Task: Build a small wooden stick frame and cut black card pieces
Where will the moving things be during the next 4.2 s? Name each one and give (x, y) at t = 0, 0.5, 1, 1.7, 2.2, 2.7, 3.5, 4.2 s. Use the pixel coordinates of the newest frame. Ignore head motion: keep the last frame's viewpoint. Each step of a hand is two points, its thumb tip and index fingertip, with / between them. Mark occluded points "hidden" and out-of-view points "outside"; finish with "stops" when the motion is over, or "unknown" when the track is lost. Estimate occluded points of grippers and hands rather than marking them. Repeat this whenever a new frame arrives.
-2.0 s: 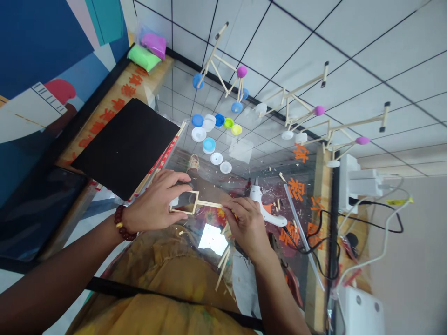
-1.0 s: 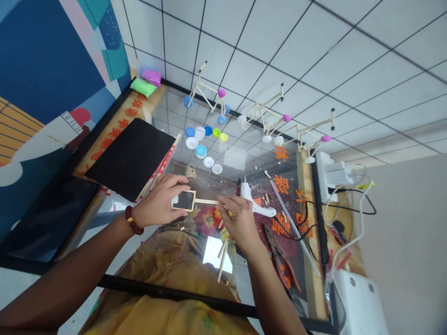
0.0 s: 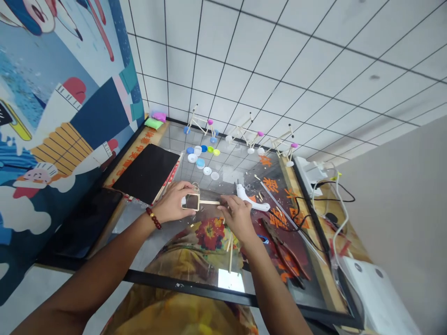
wooden stick frame with handle: (196, 202) (199, 200) (200, 204) (201, 216) (198, 213) (199, 216) (199, 212) (201, 211)
white hot glue gun: (248, 199) (248, 199) (248, 199) (248, 199) (248, 199) (248, 199) (244, 199) (258, 196)
left hand: (194, 211)/(196, 194) (195, 207)/(201, 192) (195, 210)/(206, 195) (195, 227)/(198, 208) (194, 223)/(199, 208) (193, 201)/(186, 202) (189, 215)/(196, 202) (190, 213)/(198, 199)
right hand: (221, 205)/(219, 198) (221, 207)/(219, 199) (228, 204)/(225, 193) (238, 202)/(233, 194) (213, 214)/(211, 209) (227, 205)/(226, 197) (257, 211)/(247, 196) (253, 200)/(255, 194)

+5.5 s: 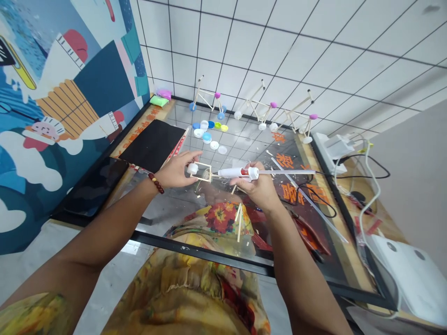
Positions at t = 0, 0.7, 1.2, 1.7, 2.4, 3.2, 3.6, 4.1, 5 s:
white hot glue gun: (238, 173) (236, 172) (238, 173) (236, 175) (237, 174) (240, 173) (243, 171) (253, 171) (259, 160)
right hand: (230, 178)/(244, 171) (228, 178)/(242, 173) (230, 178)/(245, 172) (229, 181)/(243, 174) (230, 179)/(244, 174) (233, 178)/(245, 174) (236, 177)/(244, 172) (242, 180)/(249, 167) (270, 157)/(271, 152)

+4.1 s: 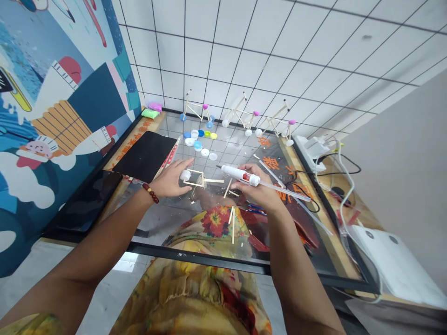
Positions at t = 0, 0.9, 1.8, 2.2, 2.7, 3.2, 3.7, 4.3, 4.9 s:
white hot glue gun: (240, 175) (246, 165) (261, 172) stops
black card sheet: (145, 156) (145, 156) (145, 156) (148, 159) (146, 159) (239, 130) (245, 166) (224, 189) (222, 196)
blue thread snips: (254, 209) (254, 209) (251, 207) (252, 214) (272, 213) (280, 194) (290, 171) (270, 175) (265, 176)
left hand: (189, 187)/(195, 159) (191, 183)/(198, 163) (137, 133)/(132, 125) (133, 154)/(131, 148) (151, 175)/(149, 176) (225, 179)/(247, 154) (231, 173)/(222, 135) (214, 170)/(213, 170) (216, 172)/(215, 168)
right hand: (232, 184)/(238, 172) (256, 161)/(257, 156) (259, 216)/(252, 209) (258, 217)/(257, 217) (264, 220)/(269, 209) unknown

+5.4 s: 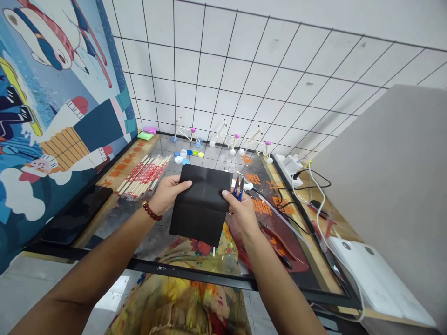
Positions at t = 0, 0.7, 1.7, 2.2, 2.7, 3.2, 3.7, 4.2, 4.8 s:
black card sheet: (201, 205) (198, 181) (194, 181) (192, 188) (192, 194) (196, 202) (198, 223) (198, 215) (182, 192)
blue thread snips: (239, 189) (239, 199) (235, 197) (231, 196) (230, 203) (259, 187) (220, 199) (220, 197) (214, 201)
left hand: (193, 182)/(193, 181) (176, 168)/(178, 164) (160, 165)/(181, 163) (168, 167)/(169, 167) (175, 173)/(174, 168) (180, 182)/(180, 168) (193, 191)/(195, 177) (193, 182)/(203, 181) (168, 166)/(179, 160)
right hand: (222, 192)/(226, 193) (220, 194)/(221, 190) (227, 199)/(221, 189) (225, 200)/(218, 194) (226, 204)/(215, 198) (241, 189)/(238, 181) (205, 202)/(207, 206) (205, 200)/(207, 205) (202, 207)/(207, 211)

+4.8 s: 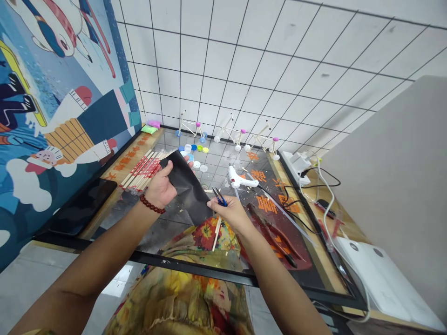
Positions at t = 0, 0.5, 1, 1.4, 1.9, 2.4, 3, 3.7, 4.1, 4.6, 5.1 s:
black card sheet: (187, 187) (190, 181) (192, 182) (192, 192) (201, 202) (201, 205) (203, 208) (195, 197) (200, 201) (197, 202) (200, 191)
blue thread snips: (219, 197) (224, 193) (225, 193) (221, 197) (222, 197) (222, 197) (222, 199) (219, 201) (223, 200) (221, 204) (230, 196)
left hand: (173, 160)/(184, 155) (176, 160)/(185, 156) (187, 168)/(194, 166) (182, 165)/(188, 163) (194, 175)/(202, 176) (195, 176)/(204, 178) (198, 179)/(205, 180) (182, 165)/(187, 167) (195, 186)/(205, 177) (203, 198)/(212, 201) (173, 164)/(176, 167)
right hand: (206, 203)/(212, 207) (211, 195)/(215, 199) (212, 195)/(216, 199) (210, 198)/(211, 202) (210, 198)/(212, 204) (210, 198)/(210, 202) (210, 197)/(210, 203) (207, 200)/(209, 206) (212, 198)/(213, 205) (211, 200)/(208, 202) (222, 193)/(220, 197)

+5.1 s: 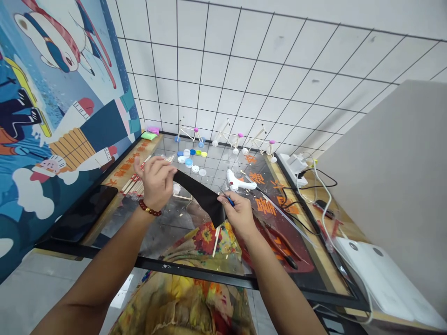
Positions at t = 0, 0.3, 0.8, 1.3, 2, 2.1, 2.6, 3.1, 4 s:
black card sheet: (199, 195) (209, 181) (195, 173) (183, 168) (185, 166) stops
blue thread snips: (228, 199) (238, 191) (238, 190) (217, 200) (221, 201) (221, 202) stops
left hand: (173, 169)/(175, 172) (193, 180)/(190, 172) (194, 174)/(193, 174) (181, 170)/(178, 167) (187, 170)/(185, 166) stops
right hand: (221, 196)/(219, 200) (228, 191)/(225, 194) (226, 190)/(223, 193) (219, 196)/(209, 204) (221, 196)/(215, 205) (221, 197)/(216, 204) stops

